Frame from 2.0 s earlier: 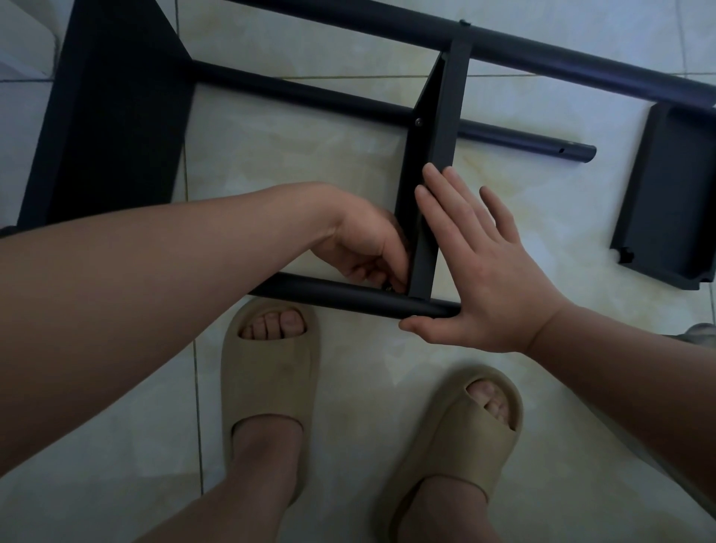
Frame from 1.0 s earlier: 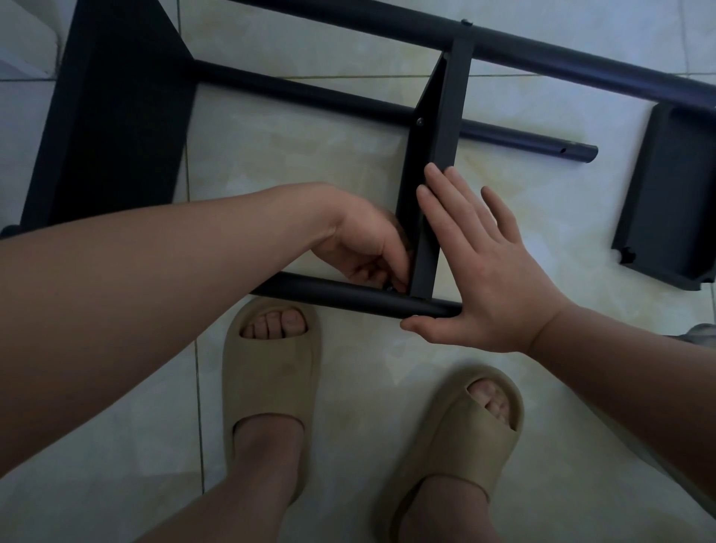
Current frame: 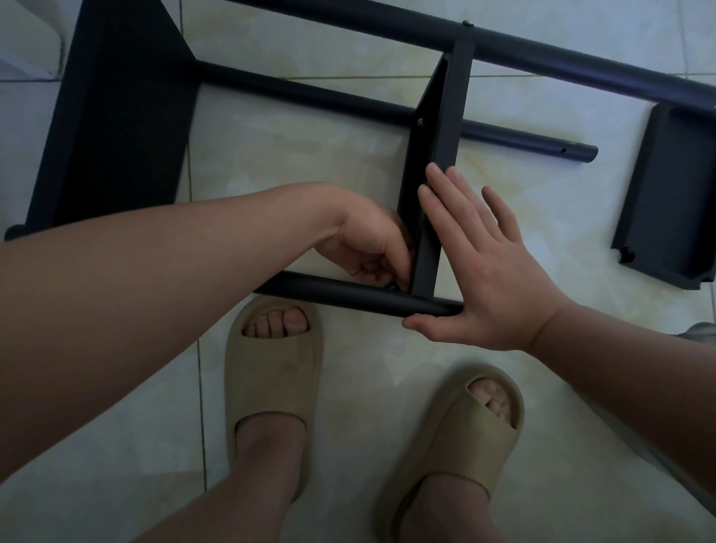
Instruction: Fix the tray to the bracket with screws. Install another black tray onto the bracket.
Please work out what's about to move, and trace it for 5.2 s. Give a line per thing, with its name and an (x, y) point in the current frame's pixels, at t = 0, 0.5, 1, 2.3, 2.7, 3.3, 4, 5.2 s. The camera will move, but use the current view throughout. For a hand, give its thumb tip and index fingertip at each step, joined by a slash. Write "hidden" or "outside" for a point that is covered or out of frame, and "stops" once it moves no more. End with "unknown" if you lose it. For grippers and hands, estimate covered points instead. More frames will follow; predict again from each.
left hand: (403, 286)/(413, 283) (404, 188)/(413, 193) (546, 79)/(546, 61) unknown
right hand: (402, 313)/(427, 189) (410, 324)/(429, 186) (504, 343)/(486, 299) unknown

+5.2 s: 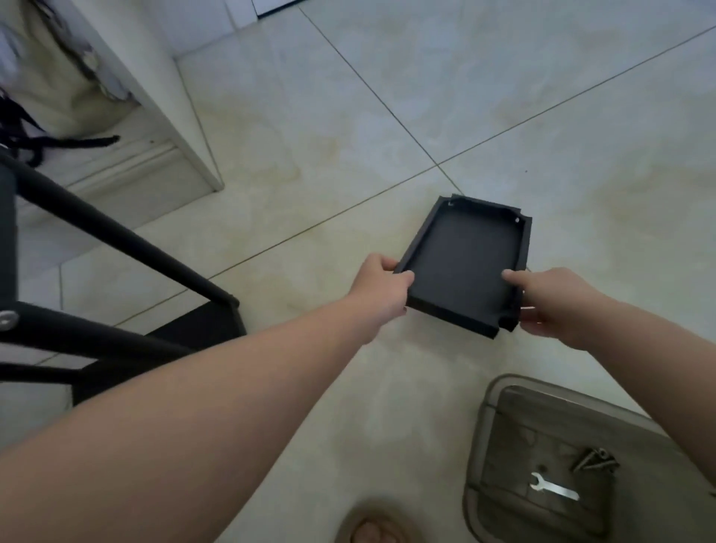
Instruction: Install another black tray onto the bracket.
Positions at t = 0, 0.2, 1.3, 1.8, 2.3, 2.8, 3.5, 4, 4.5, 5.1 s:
black tray with notched corners: (467, 264) (453, 269) hidden hidden hidden hidden hidden hidden hidden hidden
left hand: (409, 274)/(399, 269) (366, 272)/(360, 265) unknown

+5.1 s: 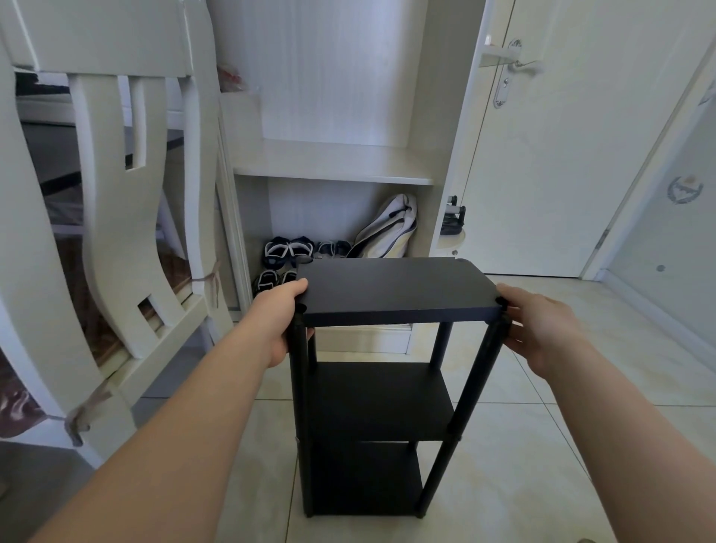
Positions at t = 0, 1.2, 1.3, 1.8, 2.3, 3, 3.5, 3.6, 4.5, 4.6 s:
left hand: (309, 282)/(311, 291) (311, 279)/(314, 289) (312, 280)/(314, 290) (315, 285)/(318, 297) (316, 291)/(319, 300) stops
right hand: (493, 288)/(495, 297) (499, 292)/(497, 300) (494, 286)/(494, 298) (488, 298)/(499, 310) (487, 305)/(490, 312) (483, 308)/(483, 314) (485, 309)/(486, 317) (485, 309)/(487, 317) (486, 301)/(489, 312) (486, 301)/(490, 313)

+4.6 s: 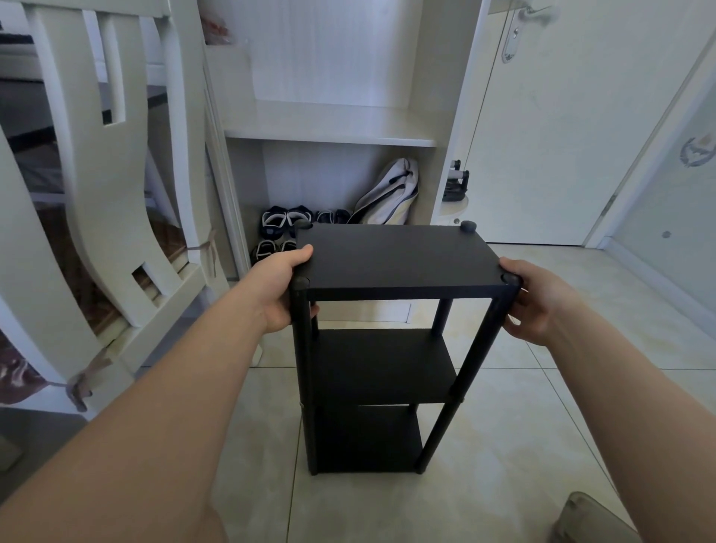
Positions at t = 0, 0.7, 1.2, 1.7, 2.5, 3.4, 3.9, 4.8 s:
black tray with notched corners: (398, 257) (398, 263) (400, 261) (397, 261) (385, 250) (406, 252) (409, 257) (404, 267)
left hand: (317, 251)/(322, 263) (320, 261)/(323, 268) (321, 254)/(324, 265) (316, 244)/(321, 272) (360, 293)/(363, 326) (370, 269)/(372, 274) (369, 275)/(367, 286) (363, 284)/(364, 294)
right hand: (491, 263)/(494, 276) (491, 272)/(496, 282) (494, 268)/(500, 281) (507, 254)/(509, 271) (430, 270)/(428, 252) (460, 279)/(447, 290) (459, 284)/(457, 295) (453, 295)/(451, 307)

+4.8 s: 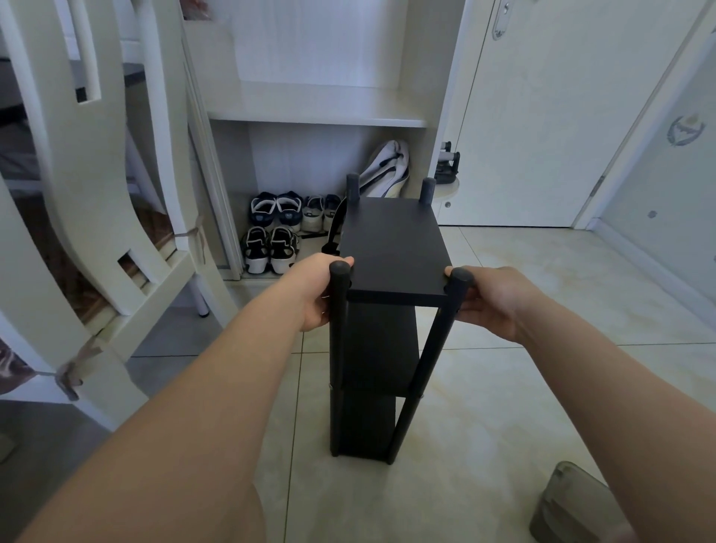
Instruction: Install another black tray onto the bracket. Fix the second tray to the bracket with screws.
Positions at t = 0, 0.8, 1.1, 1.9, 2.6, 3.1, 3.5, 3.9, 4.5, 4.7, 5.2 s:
black shelf rack frame: (377, 347) (379, 346) (377, 344) (403, 339) (428, 377) (369, 372) (363, 374) (359, 378) stops
black tray with notched corners: (395, 247) (395, 247) (393, 247) (460, 233) (529, 384) (458, 368) stops
small metal screw: hidden hidden hidden hidden hidden hidden hidden hidden hidden outside (623, 532)
left hand: (354, 265)/(356, 275) (348, 266)/(339, 259) (335, 334)/(335, 301) (404, 325)/(396, 312) (495, 396)/(492, 387) (431, 401)/(430, 398) (426, 409)/(434, 404) (532, 486)/(532, 469) (558, 499)/(568, 482) (558, 500)/(568, 482) (572, 499)/(580, 478)
right hand: (445, 274)/(442, 286) (445, 282)/(444, 272) (407, 262)/(404, 231) (455, 241)/(450, 230) (590, 397)/(580, 392) (504, 403)/(499, 405) (505, 427)/(502, 418) (599, 522)/(591, 506) outside outside (624, 536)/(627, 539)

